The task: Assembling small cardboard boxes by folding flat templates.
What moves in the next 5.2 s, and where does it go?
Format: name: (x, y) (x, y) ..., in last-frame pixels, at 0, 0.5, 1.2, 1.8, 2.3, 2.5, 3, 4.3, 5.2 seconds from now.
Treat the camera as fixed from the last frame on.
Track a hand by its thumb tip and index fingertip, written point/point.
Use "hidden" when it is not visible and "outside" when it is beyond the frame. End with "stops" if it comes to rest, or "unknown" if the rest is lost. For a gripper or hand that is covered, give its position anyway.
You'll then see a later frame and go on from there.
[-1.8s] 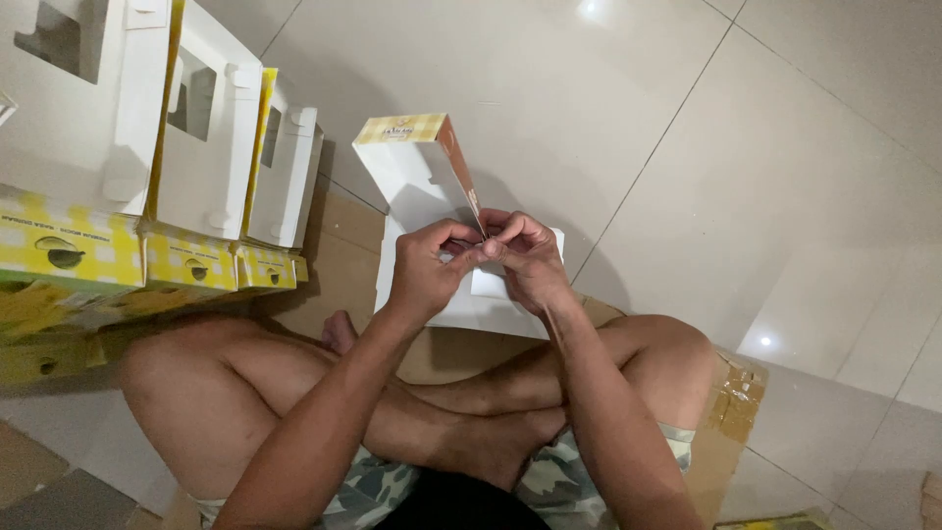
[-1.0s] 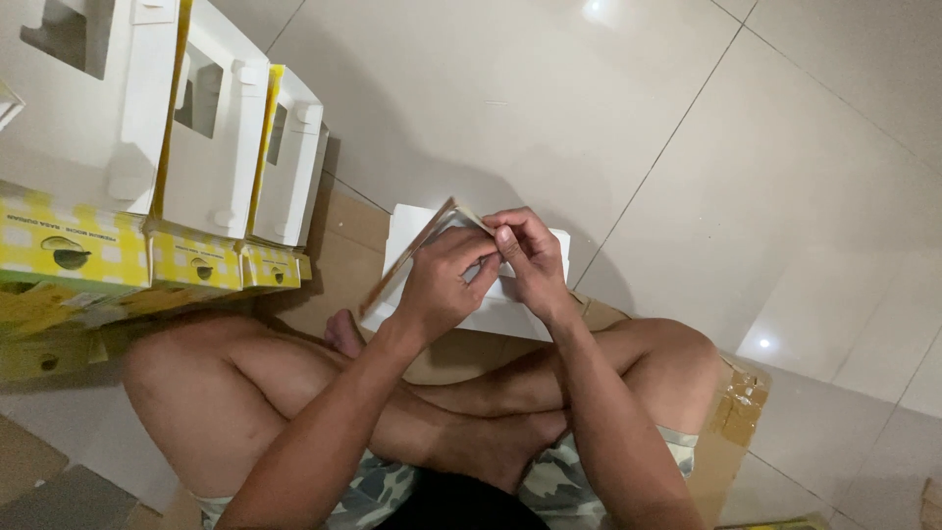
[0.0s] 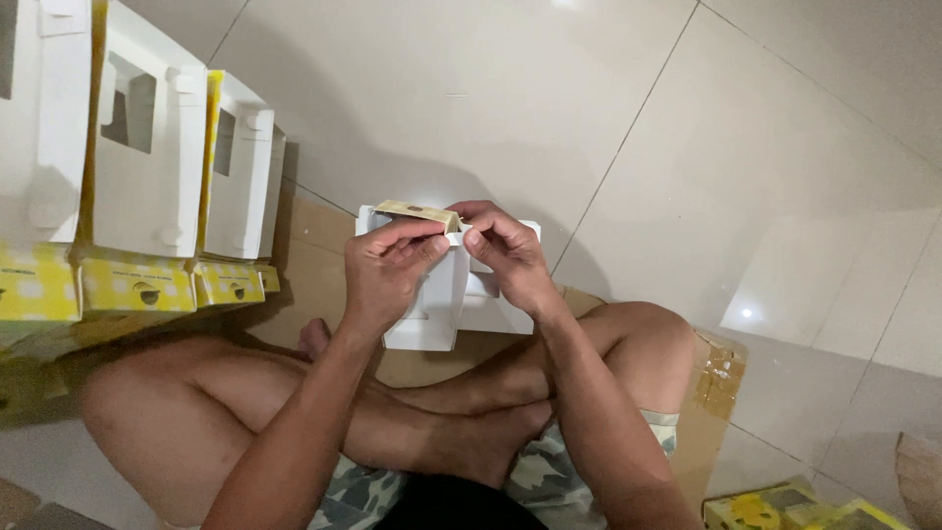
small windowed cardboard box: (427, 280) (441, 284) (431, 305) (432, 304) (537, 146) (557, 176) stops
small windowed cardboard box: (483, 291) (483, 291) (483, 291) (483, 291) (483, 291) (483, 291) (444, 331) (442, 359) (437, 353)
left hand: (449, 240)/(444, 227) (457, 245)/(447, 226) (456, 241)/(456, 229) (462, 248)/(462, 240) (334, 192)/(339, 185) (394, 235)/(382, 210) (424, 303)/(420, 260) (375, 251)/(389, 207) (426, 363)/(438, 302)
right hand: (463, 231)/(463, 242) (460, 229)/(464, 238) (474, 237)/(431, 191) (474, 237)/(435, 202) (570, 179)/(593, 182) (557, 210)/(576, 198) (516, 269)/(548, 276) (541, 284)/(564, 207) (478, 357)/(472, 306)

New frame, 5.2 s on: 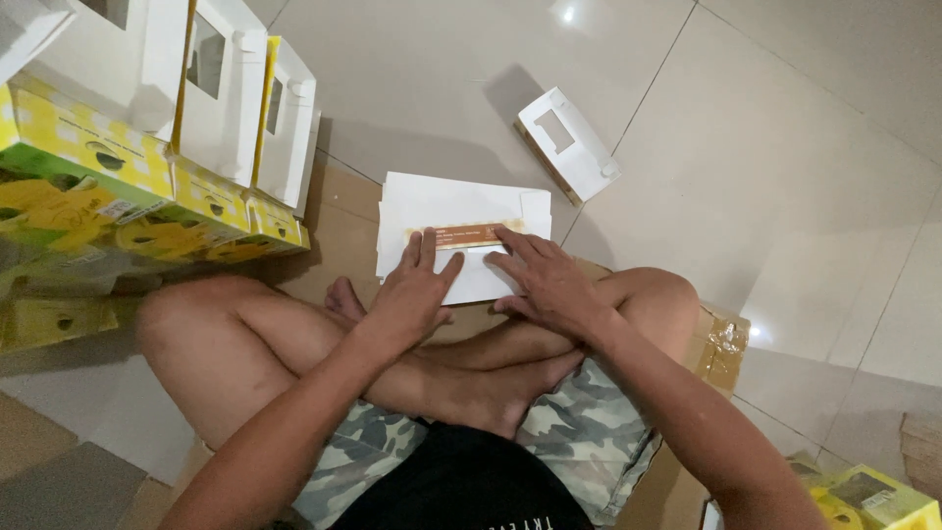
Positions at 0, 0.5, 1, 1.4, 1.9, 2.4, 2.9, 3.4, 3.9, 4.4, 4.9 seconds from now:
small windowed cardboard box: (464, 258) (480, 267) (467, 273) (446, 259) (416, 202) (446, 111) (457, 103) (404, 125) (438, 106) stops
left hand: (445, 314)/(457, 258) (433, 266)/(446, 241) (499, 294)/(487, 240) (469, 273)/(469, 229) (431, 221)/(436, 186) (435, 211)/(433, 188) (442, 203)/(400, 166) (465, 224)/(459, 211) (474, 225)/(468, 213) (484, 224)/(475, 212) (500, 241)/(496, 240)
right hand: (494, 305)/(489, 258) (508, 262)/(504, 232) (535, 238)/(531, 228) (531, 253)/(525, 223) (495, 212)/(503, 210) (458, 226)/(521, 168) (474, 209)/(494, 200) (475, 211)/(476, 212) (485, 214)/(488, 218) (472, 228)/(476, 192) (503, 200)/(486, 188)

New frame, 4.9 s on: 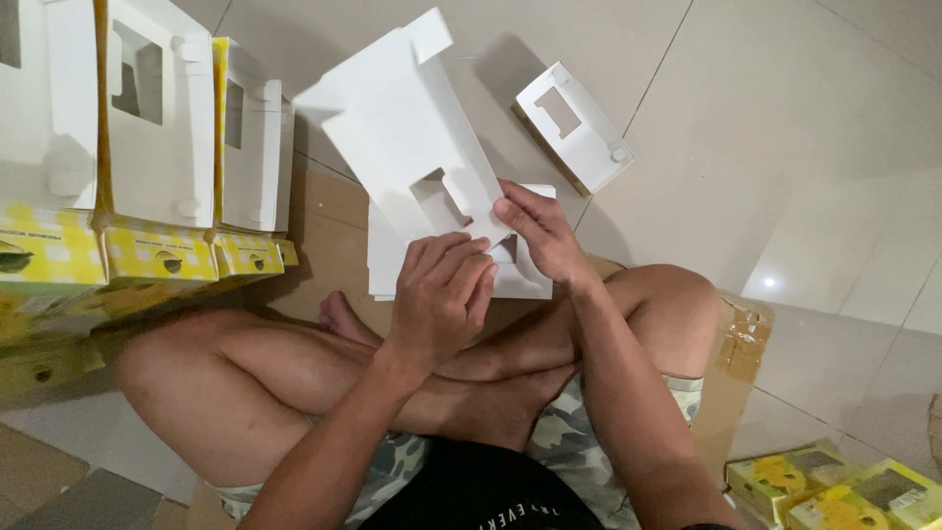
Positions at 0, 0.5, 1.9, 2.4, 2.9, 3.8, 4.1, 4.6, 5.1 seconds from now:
small windowed cardboard box: (409, 144) (403, 287) (465, 271) (456, 284) (473, 262) (403, 211) (406, 211) (473, 146) (435, 177)
left hand: (497, 265)/(492, 260) (506, 269)/(508, 258) (462, 236)/(455, 225) (455, 241)/(446, 223) (440, 233)/(423, 189) (398, 210)/(421, 185) (390, 184)/(421, 182) (407, 216)/(458, 220) (414, 225)/(412, 215)
right hand: (500, 206)/(481, 192) (497, 226)/(465, 213) (479, 225)/(474, 227) (469, 239)/(473, 172) (522, 205)/(504, 204) (472, 252)/(440, 298) (460, 251)/(465, 284) (477, 207)/(485, 244) (451, 248)/(474, 246)

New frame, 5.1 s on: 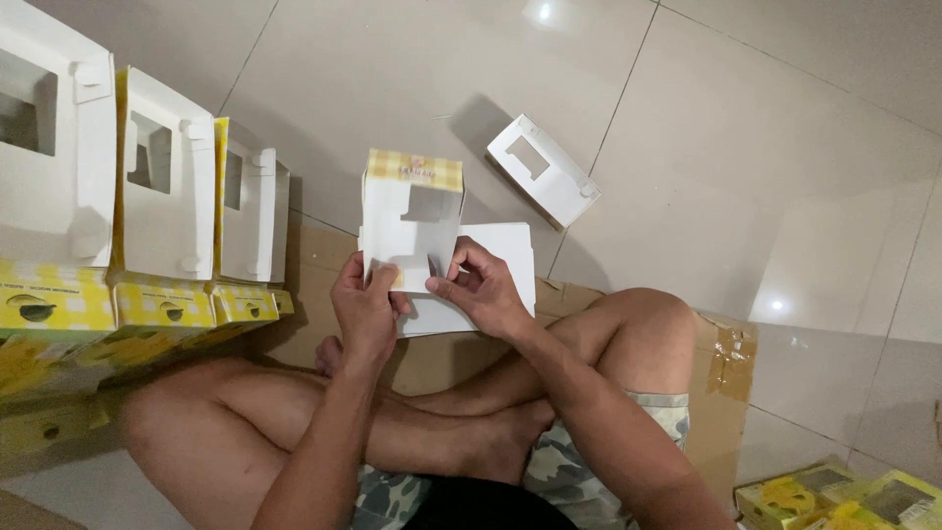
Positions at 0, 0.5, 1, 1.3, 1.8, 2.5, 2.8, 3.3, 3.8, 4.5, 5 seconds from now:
small windowed cardboard box: (411, 221) (416, 203) (377, 207) (369, 209) (361, 223) (363, 252) (388, 303) (414, 308) (417, 311) (400, 307) (583, 146)
left hand: (395, 265)/(393, 256) (443, 283)/(446, 283) (437, 280)/(433, 269) (430, 280)/(419, 267) (434, 276)/(416, 270) (438, 272)/(439, 268) (449, 294)/(458, 285) (430, 277)/(420, 262) (435, 288)/(427, 275) (408, 289)/(426, 287) (411, 283)/(418, 276)
right hand: (429, 284)/(451, 280) (444, 261)/(460, 260) (448, 267)/(455, 270) (452, 263)/(447, 271) (438, 275)/(445, 280) (443, 263)/(435, 233) (448, 261)/(448, 233) (449, 261)/(446, 264) (439, 277)/(439, 282) (438, 336)/(438, 298) (591, 223)/(567, 210)

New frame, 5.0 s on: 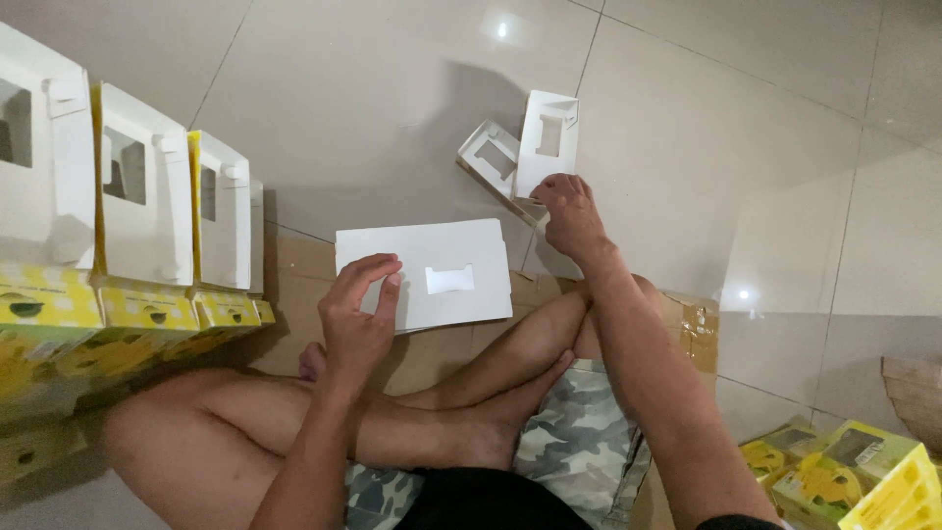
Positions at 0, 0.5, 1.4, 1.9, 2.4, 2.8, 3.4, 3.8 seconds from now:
small windowed cardboard box: (493, 162) (493, 162) (462, 135) (359, 197) (372, 196) (387, 205) (557, 127) (557, 127)
small windowed cardboard box: (548, 144) (533, 138) (490, 123) (407, 186) (408, 190) (423, 196) (564, 119) (564, 119)
left hand: (395, 274)/(402, 266) (410, 273)/(417, 266) (437, 275)/(445, 267) (353, 241)/(382, 224) (357, 247)/(403, 221) (349, 257)/(436, 273) (391, 293)/(349, 252) (416, 298)/(389, 264)
right hand: (561, 214)/(538, 204) (512, 195)/(526, 194) (482, 183)/(486, 179) (420, 259)/(410, 257) (408, 280)/(378, 263) (407, 282)/(392, 279) (494, 251)/(514, 258) (472, 259)/(499, 266)

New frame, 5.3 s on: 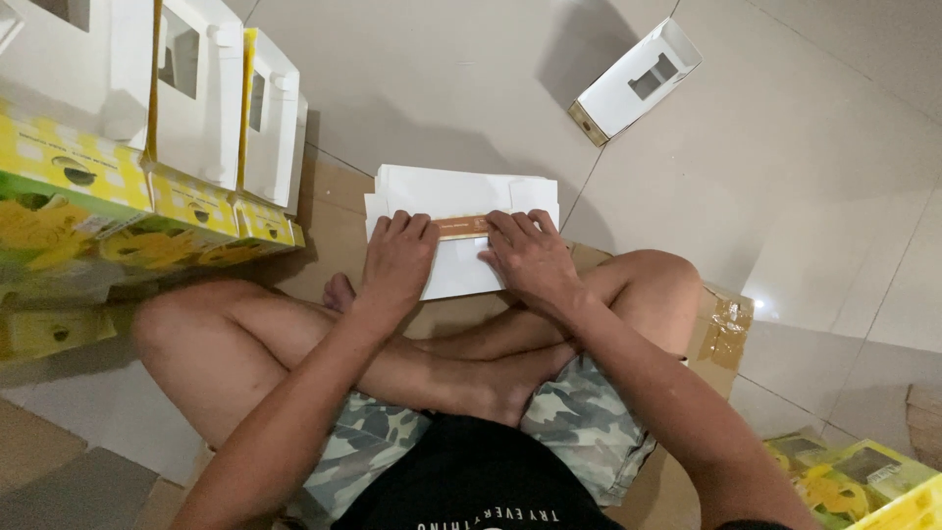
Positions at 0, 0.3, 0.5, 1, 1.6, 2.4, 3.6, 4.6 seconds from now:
windowed cardboard box template: (462, 247) (457, 252) (457, 253) (455, 256) (454, 252) (460, 152) (405, 106) (396, 153)
left hand: (424, 248)/(430, 238) (426, 308)/(445, 263) (420, 302)/(432, 282) (471, 279)/(476, 229) (499, 289)/(484, 228) (418, 223)/(386, 173) (449, 206)/(448, 201) (461, 221)/(453, 210)
right hand: (484, 250)/(491, 235) (500, 298)/(495, 261) (508, 287)/(507, 272) (484, 267)/(475, 201) (498, 269)/(502, 204) (511, 220)/(510, 201) (458, 193)/(466, 190) (457, 239)/(465, 216)

